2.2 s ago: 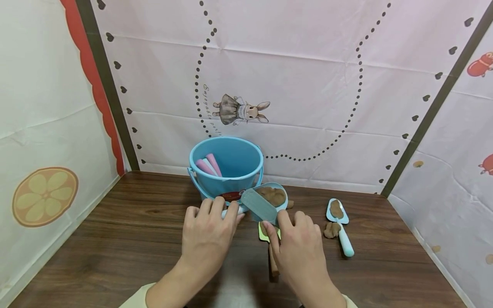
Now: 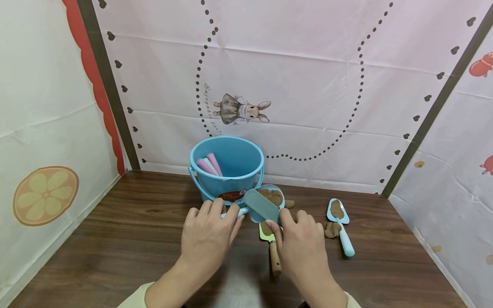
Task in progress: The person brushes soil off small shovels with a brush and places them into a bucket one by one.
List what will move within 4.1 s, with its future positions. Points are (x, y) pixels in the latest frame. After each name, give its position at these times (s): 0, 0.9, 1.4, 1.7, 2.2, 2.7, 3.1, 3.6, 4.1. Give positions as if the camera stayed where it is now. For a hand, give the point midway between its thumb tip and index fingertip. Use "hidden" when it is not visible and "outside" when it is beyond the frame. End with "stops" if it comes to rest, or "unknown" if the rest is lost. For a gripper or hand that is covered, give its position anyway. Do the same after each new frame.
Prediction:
gray-teal brush: (263, 206) (259, 210) (272, 201) (293, 190) (266, 205) (294, 189) (262, 208) (289, 193) (270, 203)
small brown soil clump: (272, 196) (271, 198) (276, 191) (282, 198) (271, 188) hidden hidden hidden hidden
right hand: (266, 223) (262, 227) (276, 216) (289, 208) (269, 221) (291, 207) (267, 223) (285, 210) (271, 219)

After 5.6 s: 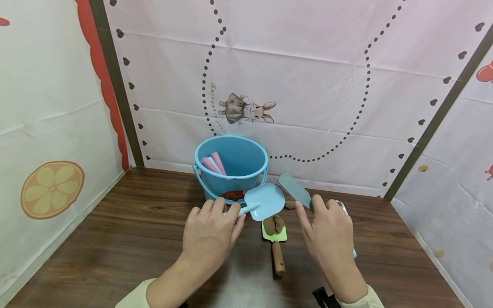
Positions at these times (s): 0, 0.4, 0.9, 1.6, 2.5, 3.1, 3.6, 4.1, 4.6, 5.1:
gray-teal brush: (297, 192) (297, 191) (297, 191) (292, 193) (261, 208) (284, 194) (259, 210) (298, 188) (263, 207) (293, 191)
light blue plastic shovel: (251, 207) (251, 206) (250, 205) (248, 213) (250, 219) stops
left hand: (229, 211) (229, 211) (231, 214) (239, 217) (241, 220) stops
right hand: (295, 209) (295, 209) (296, 210) (292, 211) (264, 225) (283, 212) (266, 224) (294, 207) (268, 223) (289, 210)

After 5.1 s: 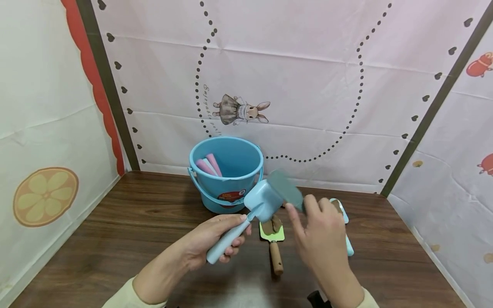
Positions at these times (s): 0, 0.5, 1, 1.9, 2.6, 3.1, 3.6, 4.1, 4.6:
gray-teal brush: (287, 191) (272, 199) (301, 184) stops
light blue plastic shovel: (248, 219) (247, 219) (247, 219) (244, 209) (224, 156) (223, 172) (221, 174) hidden hidden
left hand: (239, 224) (238, 223) (237, 224) (233, 215) (212, 160) (207, 168) (211, 169) (218, 171) (231, 161)
right hand: (284, 210) (273, 217) (299, 202) stops

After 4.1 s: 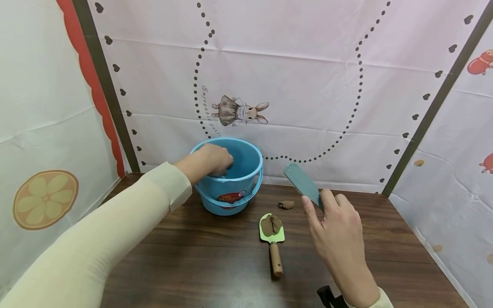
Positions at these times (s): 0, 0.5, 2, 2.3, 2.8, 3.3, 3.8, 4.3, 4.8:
gray-teal brush: (303, 184) (302, 185) (304, 184) (299, 186) (295, 187) (297, 187) (298, 186) (290, 190) (264, 205)
green shovel with wooden handle: (273, 244) (273, 244) (273, 244) (275, 243) (276, 243) (270, 234) (256, 211) (239, 205) (249, 211)
large brown soil clump: (270, 225) (270, 225) (270, 225) (274, 223) (280, 227) (282, 227) (275, 201) (259, 196) (275, 195)
left hand: (217, 172) (230, 162) (246, 213) (261, 237) (262, 248) (254, 238) (243, 217) (224, 207) (233, 210)
right hand: (302, 203) (301, 203) (302, 201) (297, 204) (294, 206) (297, 207) (298, 206) (289, 209) (266, 223)

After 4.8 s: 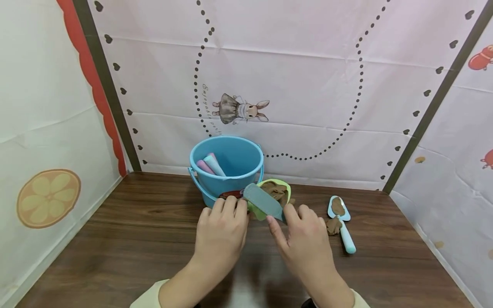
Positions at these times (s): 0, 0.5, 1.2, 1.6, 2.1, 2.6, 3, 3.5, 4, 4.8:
gray-teal brush: (265, 202) (265, 201) (278, 195) (282, 192) (264, 204) (286, 190) (276, 196) (280, 194) (267, 201) (271, 198)
large brown soil clump: (276, 192) (278, 192) (283, 189) (280, 191) (276, 194) (296, 187) (289, 201) (279, 218) stops
right hand: (268, 220) (267, 218) (281, 212) (285, 207) (268, 218) (287, 206) (279, 211) (280, 210) (273, 215) (276, 212)

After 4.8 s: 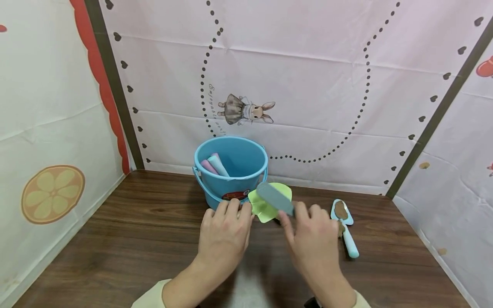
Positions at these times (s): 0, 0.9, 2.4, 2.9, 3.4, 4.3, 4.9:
gray-teal brush: (277, 199) (306, 185) (265, 207) (288, 195) (268, 206) (263, 208) (280, 197)
green shovel with wooden handle: (255, 209) (256, 207) (260, 220) stops
left hand: (240, 213) (242, 210) (252, 218) (253, 218) (252, 217) stops
right hand: (281, 214) (306, 203) (270, 223) (288, 211) (274, 219) (268, 223) (282, 213)

